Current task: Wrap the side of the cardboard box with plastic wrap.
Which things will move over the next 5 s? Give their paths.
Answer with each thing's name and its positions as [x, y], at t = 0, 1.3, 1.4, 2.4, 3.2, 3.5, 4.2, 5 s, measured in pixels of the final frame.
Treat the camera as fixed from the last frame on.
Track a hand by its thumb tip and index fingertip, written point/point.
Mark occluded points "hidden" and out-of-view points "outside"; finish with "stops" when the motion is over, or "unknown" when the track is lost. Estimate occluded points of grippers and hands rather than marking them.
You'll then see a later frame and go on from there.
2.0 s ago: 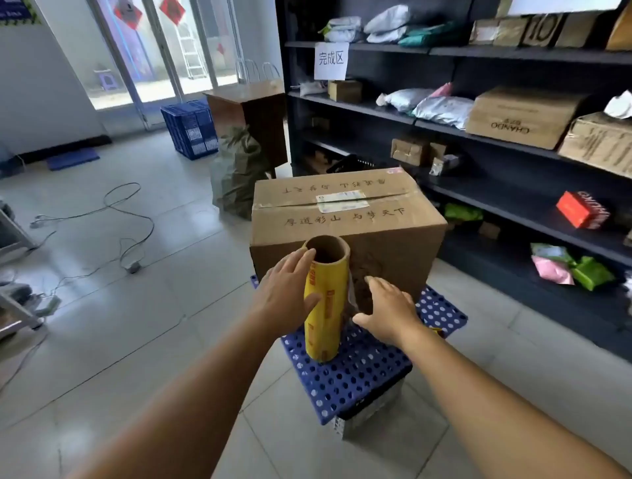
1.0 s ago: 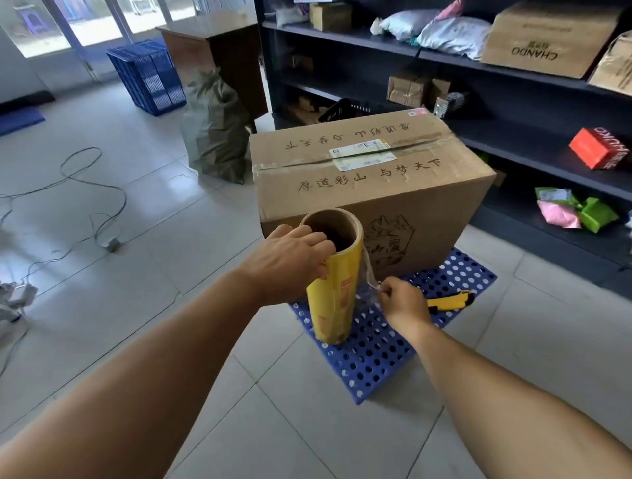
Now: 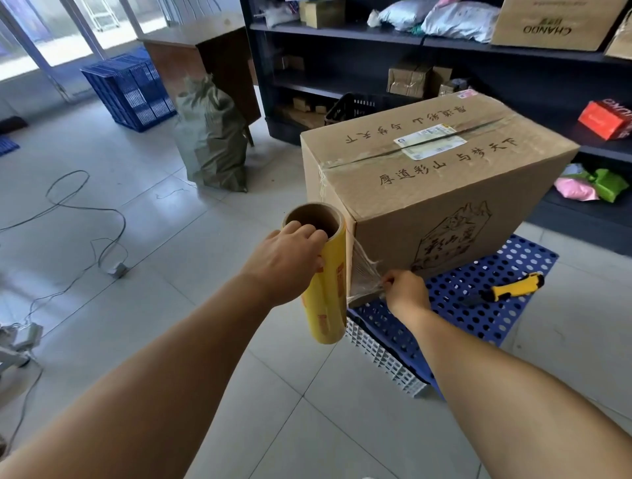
yellow roll of plastic wrap: [322, 277] [320, 261] [320, 262] [336, 276] [333, 272] [333, 273] [330, 268] [327, 272]
right hand: [394, 283]/[383, 284] [390, 279]/[386, 288] [390, 297]/[387, 300] [395, 273]/[391, 276] [379, 280]/[374, 283] [386, 270]/[388, 279] [383, 240]/[387, 244] [349, 318]/[342, 316]

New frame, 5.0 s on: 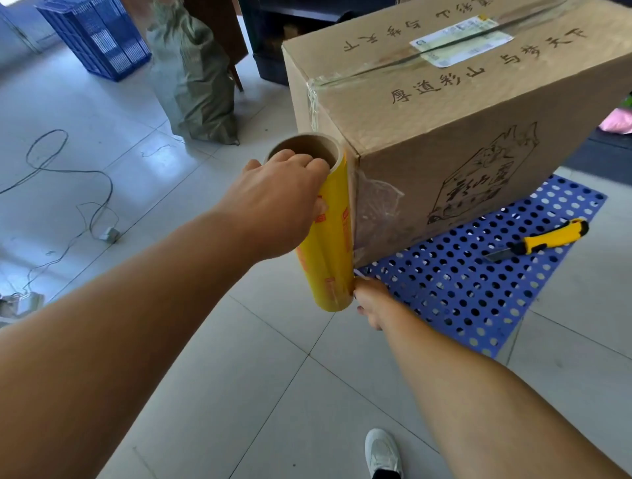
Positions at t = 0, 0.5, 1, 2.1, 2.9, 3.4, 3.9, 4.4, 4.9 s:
yellow roll of plastic wrap: [324, 227] [322, 225] [322, 230] [327, 235] [306, 220] [308, 216] [304, 210] [295, 207] [321, 218]
left hand: [331, 191]/[326, 178] [326, 183]/[321, 174] [314, 197]/[312, 185] [317, 193]/[304, 187] [312, 191]/[300, 183] [309, 182]/[300, 178] [309, 177]/[308, 165] [313, 173]/[311, 160] [312, 176]/[312, 154]
right hand: [356, 281]/[347, 278] [342, 265]/[332, 267] [347, 270]/[347, 274] [364, 279]/[353, 275] [395, 273]/[393, 269] [371, 234]/[362, 239] [395, 184]/[385, 192] [401, 224]/[391, 222] [322, 283]/[326, 287]

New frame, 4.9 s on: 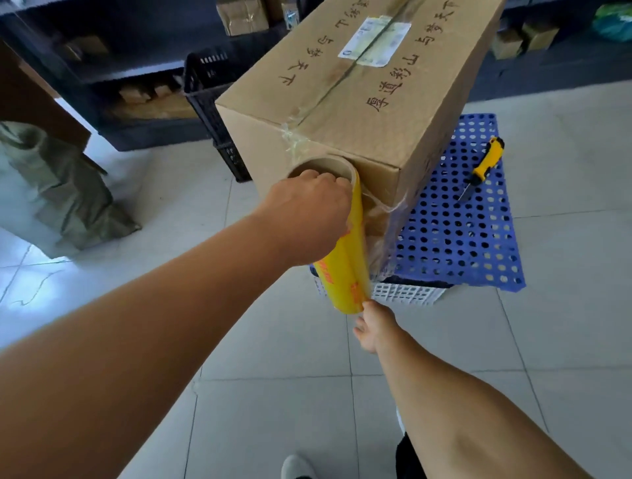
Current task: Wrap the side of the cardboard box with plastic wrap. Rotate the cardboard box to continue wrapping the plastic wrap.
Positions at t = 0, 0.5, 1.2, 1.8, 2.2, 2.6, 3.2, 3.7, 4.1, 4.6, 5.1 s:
yellow roll of plastic wrap: [342, 245] [337, 242] [306, 238] [251, 225] [234, 213] [220, 202] [207, 157] [227, 128] [241, 124] [230, 119] [238, 110]
left hand: [356, 210]/[337, 191] [307, 209]/[325, 200] [274, 186]/[280, 178] [216, 183]/[187, 160] [191, 165]/[179, 139] [167, 149]/[181, 123] [149, 95]/[153, 83] [170, 76]/[169, 48] [185, 63]/[180, 31] [169, 41]/[186, 27] [185, 26]/[202, 11]
right hand: [360, 303]/[360, 304] [351, 296]/[347, 292] [323, 302]/[309, 302] [266, 295]/[269, 287] [254, 283]/[254, 278] [240, 271]/[241, 270] [224, 222]/[232, 225] [242, 190]/[245, 193] [247, 187]/[254, 193] [228, 183]/[236, 189] [229, 173]/[240, 178]

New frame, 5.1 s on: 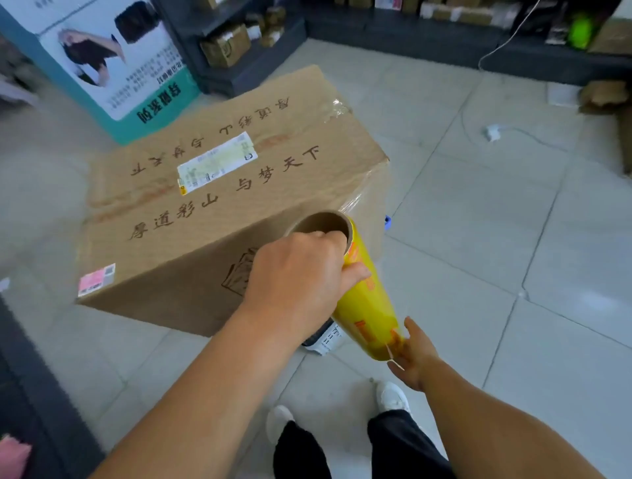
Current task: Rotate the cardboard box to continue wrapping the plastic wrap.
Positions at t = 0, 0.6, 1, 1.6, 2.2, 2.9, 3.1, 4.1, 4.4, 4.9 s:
yellow roll of plastic wrap: [355, 289] [315, 302] [279, 319] [221, 350] [151, 357] [117, 362] [110, 357] [104, 305] [111, 292] [100, 273]
left hand: [371, 256]/[333, 258] [288, 289]/[280, 271] [228, 309]/[218, 306] [137, 362]/[133, 328] [23, 389]/[24, 350] outside outside outside outside/[9, 261] outside
right hand: [403, 318]/[392, 332] [352, 364]/[350, 363] [314, 375]/[315, 373] [268, 405]/[274, 399] [209, 405]/[214, 397] [184, 402]/[192, 394] [177, 394]/[182, 391] [147, 351]/[163, 352] [144, 342]/[161, 340] [124, 321]/[146, 319]

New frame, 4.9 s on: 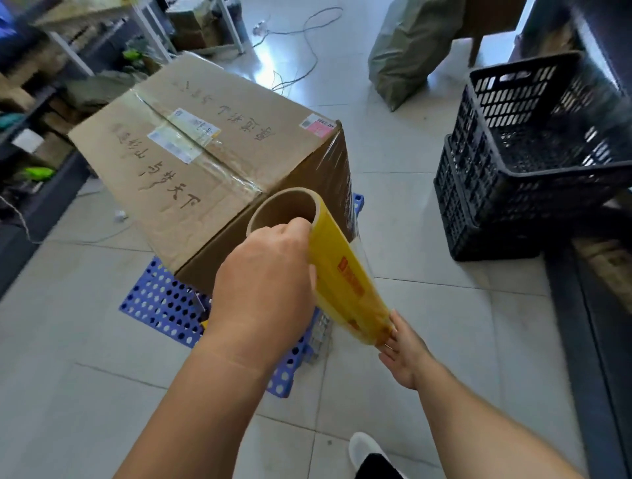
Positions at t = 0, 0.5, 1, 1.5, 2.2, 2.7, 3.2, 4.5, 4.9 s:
yellow roll of plastic wrap: [334, 272] [305, 319] [245, 375] [177, 363] [138, 326] [133, 287] [110, 267] [77, 212] [82, 202]
left hand: [315, 246]/[312, 226] [252, 311]/[253, 286] [154, 378]/[152, 344] [60, 358]/[71, 329] [13, 302]/[37, 283] [8, 256]/[31, 246] outside/[12, 214] outside outside
right hand: [387, 311]/[379, 323] [367, 353]/[363, 357] [316, 410]/[320, 409] [253, 405]/[265, 401] [202, 377]/[218, 373] [185, 344]/[198, 342] [154, 331]/[172, 333] [109, 275]/[132, 278] [111, 265]/[132, 273]

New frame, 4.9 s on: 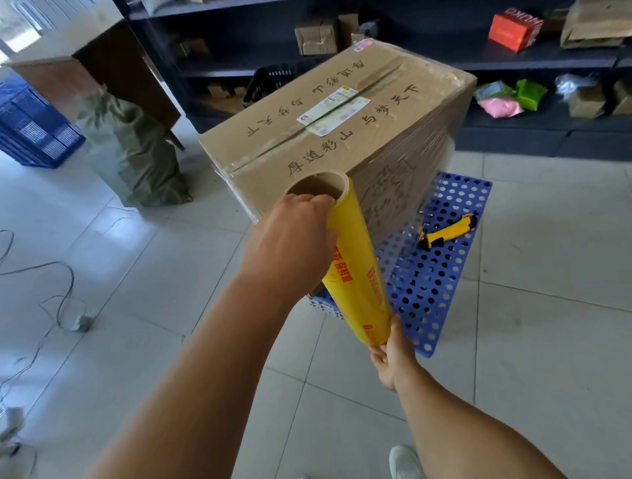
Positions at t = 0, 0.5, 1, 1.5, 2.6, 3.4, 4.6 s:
yellow roll of plastic wrap: [350, 264] [312, 283] [247, 283] [230, 241] [192, 219] [199, 165] [243, 132]
left hand: [333, 215]/[332, 203] [257, 245]/[271, 227] [176, 250]/[192, 238] [165, 203]/[181, 197] [130, 159]/[146, 162] [148, 105]/[163, 110] [207, 63]/[216, 69]
right hand: [395, 315]/[389, 330] [356, 336]/[353, 344] [296, 335]/[299, 340] [270, 296]/[273, 301] [213, 278]/[226, 283] [208, 219]/[221, 225] [238, 182]/[245, 194]

